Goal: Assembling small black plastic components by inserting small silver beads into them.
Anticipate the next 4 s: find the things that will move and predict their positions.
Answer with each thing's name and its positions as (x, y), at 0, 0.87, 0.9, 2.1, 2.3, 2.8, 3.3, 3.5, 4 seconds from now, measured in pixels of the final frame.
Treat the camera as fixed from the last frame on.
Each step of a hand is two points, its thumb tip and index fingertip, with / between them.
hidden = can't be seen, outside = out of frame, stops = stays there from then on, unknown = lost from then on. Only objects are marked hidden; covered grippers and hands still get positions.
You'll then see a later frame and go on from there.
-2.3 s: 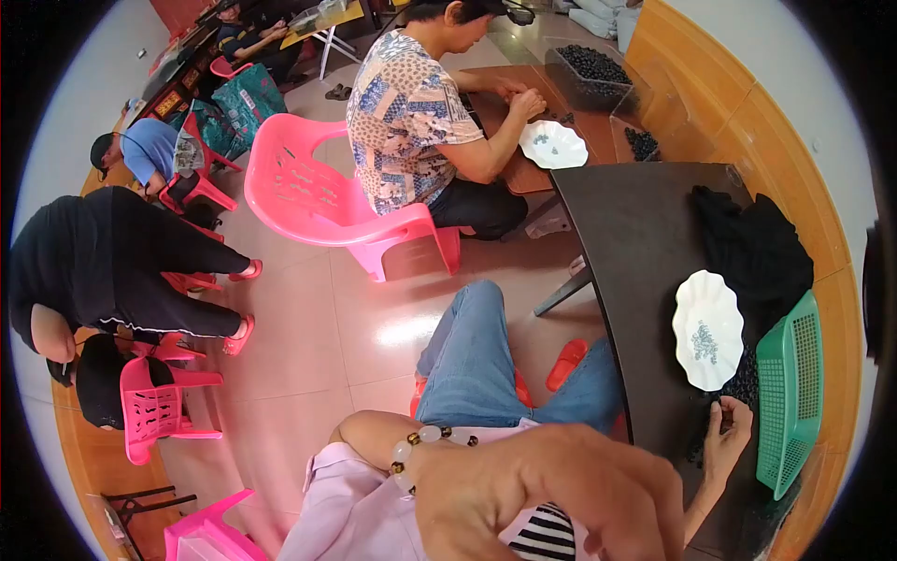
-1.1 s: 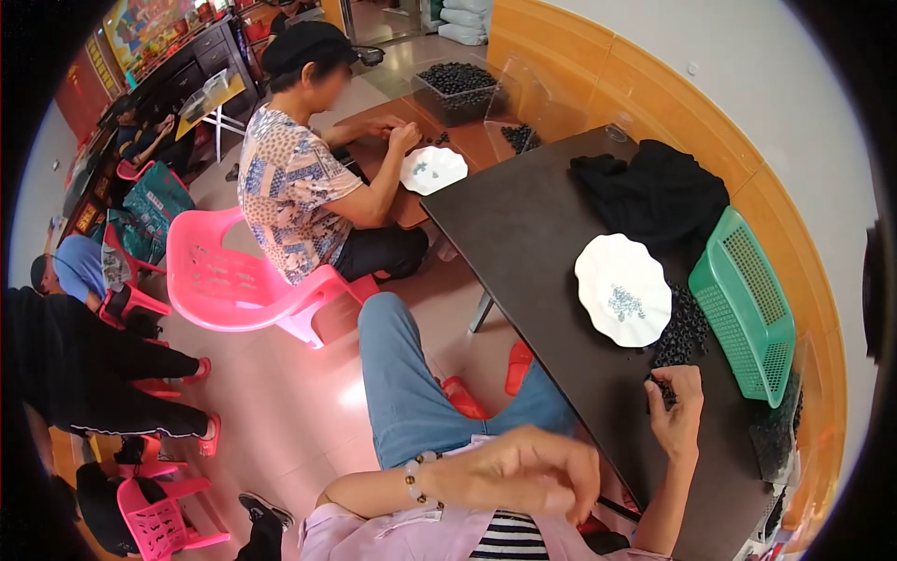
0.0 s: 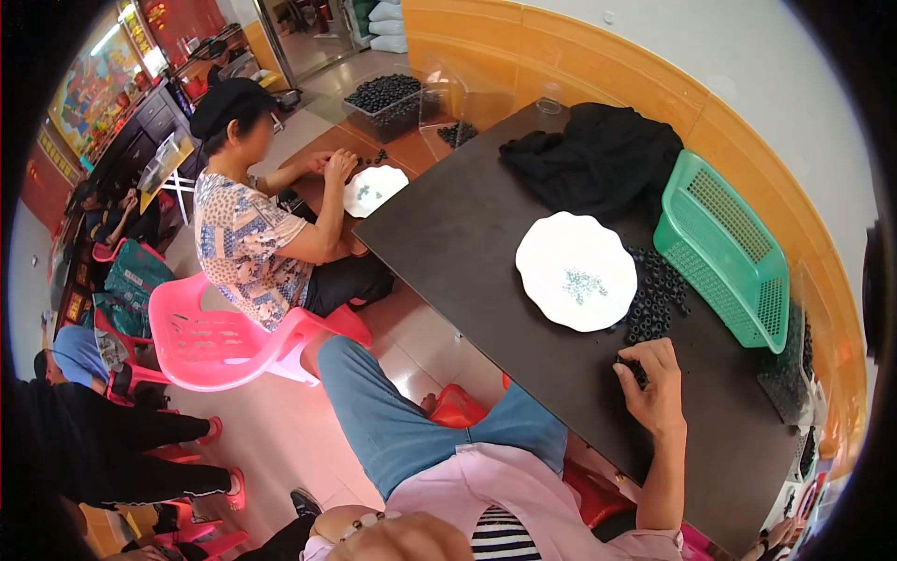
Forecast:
left hand: outside outside outside (496, 524)/(519, 493) (513, 426)/(541, 411) outside (479, 541)/outside (486, 559)/outside (457, 557)/outside

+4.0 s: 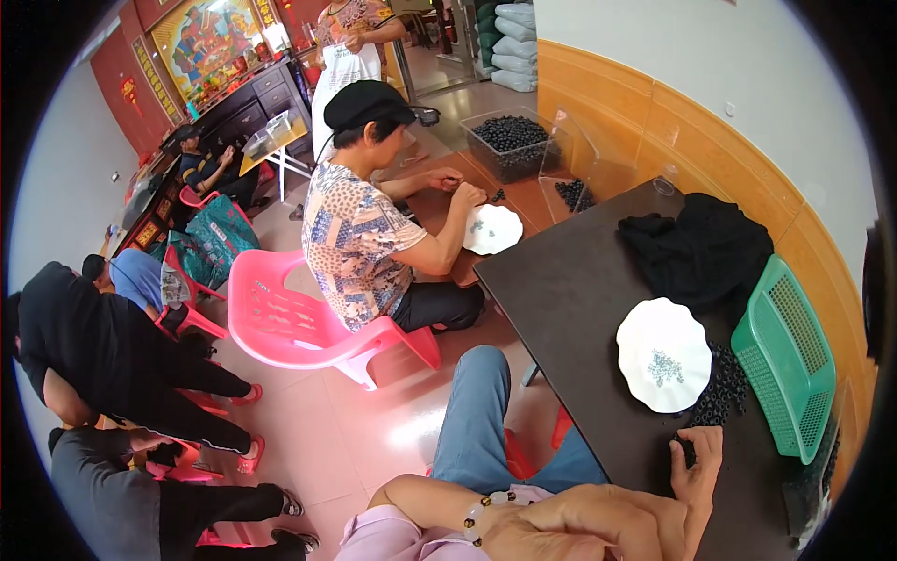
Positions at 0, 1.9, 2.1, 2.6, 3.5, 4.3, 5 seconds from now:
left hand: (612, 549)/outside (581, 441)/(585, 453) (588, 414)/(594, 439) (646, 445)/(646, 476) (630, 457)/(634, 485) (633, 469)/(640, 475) (640, 464)/(645, 471)
right hand: (679, 447)/(686, 438) (688, 437)/(693, 431) (686, 433)/(691, 425) (670, 449)/(677, 441) (639, 460)/(648, 449) (638, 477)/(654, 460) (649, 478)/(663, 460)

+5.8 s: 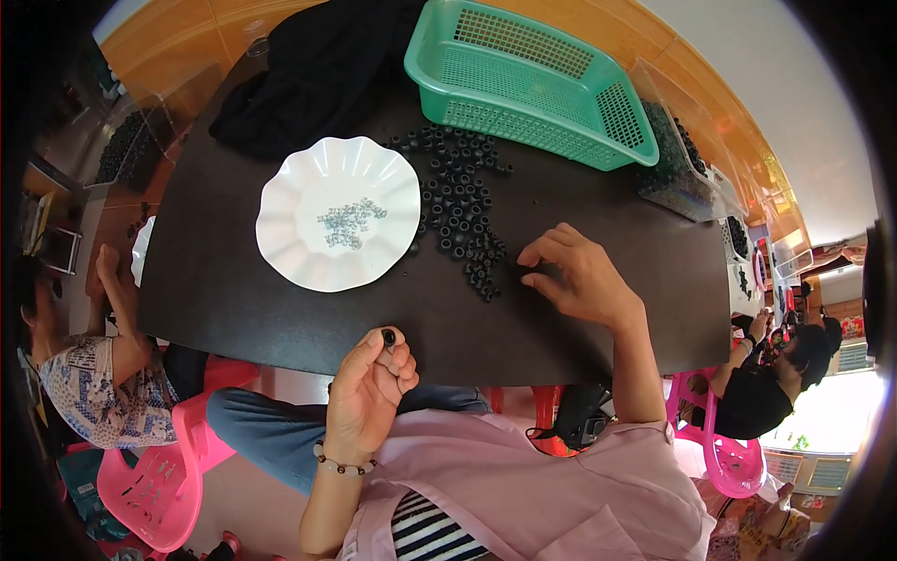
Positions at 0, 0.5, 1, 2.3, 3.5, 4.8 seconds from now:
black plastic ring housing: (388, 337) (391, 338) (398, 333) (400, 331) (384, 331) (425, 375)
small silver bead: hidden hidden hidden hidden (393, 322) (423, 374)
left hand: (374, 334)/(392, 341) (375, 335)/(396, 340) (382, 334)/(406, 335) (385, 331)/(411, 331) (370, 338)/(392, 326) (419, 380)/(435, 369)
right hand: (536, 278)/(533, 262) (519, 276)/(519, 261) (425, 212)/(419, 206) (371, 200)/(368, 196) (402, 332)/(397, 315) (438, 395)/(418, 375)

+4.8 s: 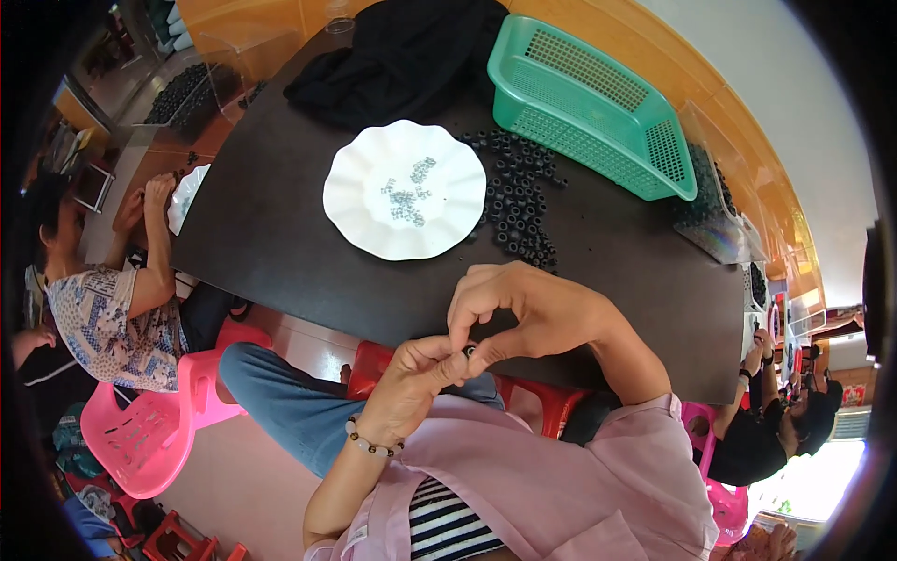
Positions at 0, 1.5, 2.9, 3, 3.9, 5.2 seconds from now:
black plastic ring housing: (469, 351) (449, 321) (480, 336) (479, 336) (471, 343) (476, 374)
small silver bead: (468, 349) (449, 321) hidden hidden hidden hidden
small black plastic cap: hidden (565, 272) (495, 339) (493, 338) (482, 342) (480, 374)
left hand: (462, 355)/(477, 349) (434, 318)/(461, 320) (463, 335)/(479, 342) (461, 338)/(479, 338) (463, 347)/(476, 338) (470, 377)/(472, 386)
right hand: (480, 371)/(466, 347) (576, 277)/(574, 268) (502, 350)/(500, 332) (500, 352)/(499, 332) (489, 357)/(486, 333) (486, 388)/(456, 363)

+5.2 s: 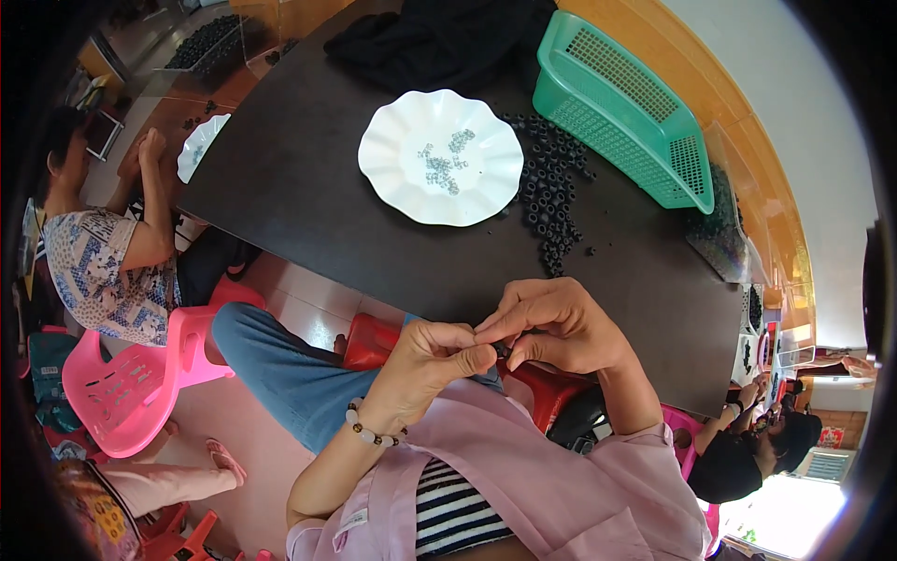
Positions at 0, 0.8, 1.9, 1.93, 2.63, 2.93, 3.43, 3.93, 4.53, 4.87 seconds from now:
black plastic ring housing: (499, 349) (492, 342) hidden hidden hidden hidden hidden (464, 306) (463, 302) (524, 254)
small black plastic cap: (503, 349) (497, 342) hidden hidden hidden hidden hidden (468, 305) (467, 302) (526, 253)
left hand: (492, 352)/(491, 362) (490, 345)/(489, 354) (486, 306)/(495, 309) (490, 303)/(500, 309) (485, 285)/(499, 305) (487, 283)/(501, 303) (495, 295)/(509, 310) (450, 299)/(459, 319) (442, 298)/(453, 313) (433, 289)/(457, 299)
right hand: (506, 365)/(482, 335) (501, 351)/(479, 335) (497, 331)/(485, 289) (498, 332)/(487, 289) (505, 298)/(481, 278) (502, 291)/(478, 276) (503, 300)/(486, 289) (461, 325)/(454, 289) (460, 319)/(457, 293) (523, 275)/(522, 248)

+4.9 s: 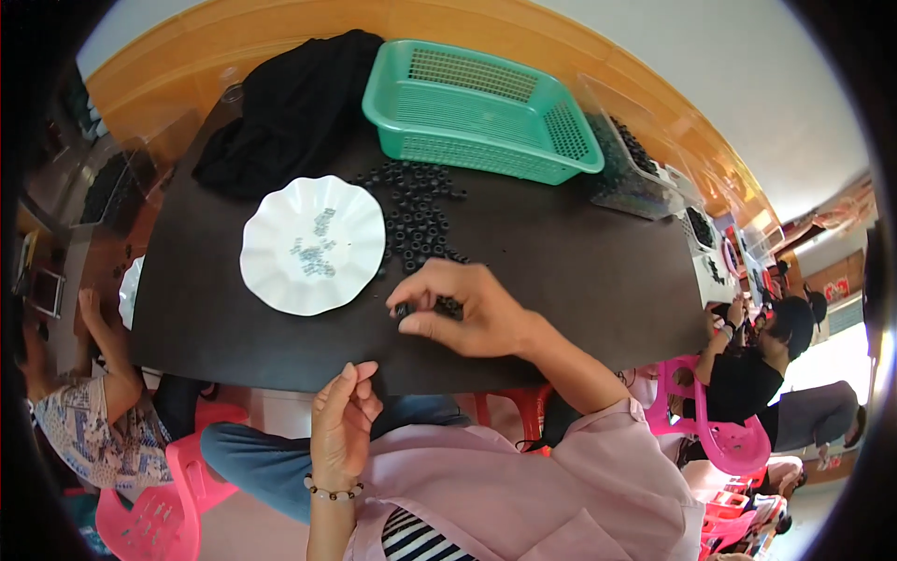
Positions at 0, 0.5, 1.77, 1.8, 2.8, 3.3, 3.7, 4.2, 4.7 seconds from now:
black plastic ring housing: (402, 310) (657, 136) hidden hidden hidden hidden hidden hidden hidden
small black plastic cap: (404, 309) (657, 136) hidden hidden hidden hidden hidden hidden hidden
black plastic ring housing: hidden hidden (452, 226) (452, 226) (395, 345) (394, 355) (387, 361) (374, 361) (354, 352)
left hand: (345, 368)/(370, 367) (347, 368)/(370, 368) (346, 371)/(369, 372) (346, 370)/(369, 371) (377, 354)/(390, 344) (371, 365)/(391, 356) (365, 366)/(391, 357) (350, 369)/(374, 361) (330, 359)/(356, 354)
right hand: (409, 329)/(398, 305) (655, 134)/(660, 126) (462, 234)/(454, 220) (462, 234)/(455, 220) (403, 361)/(386, 337) (399, 367)/(384, 349) (393, 369)/(374, 354) (377, 354)/(358, 336) (338, 224)/(322, 215)

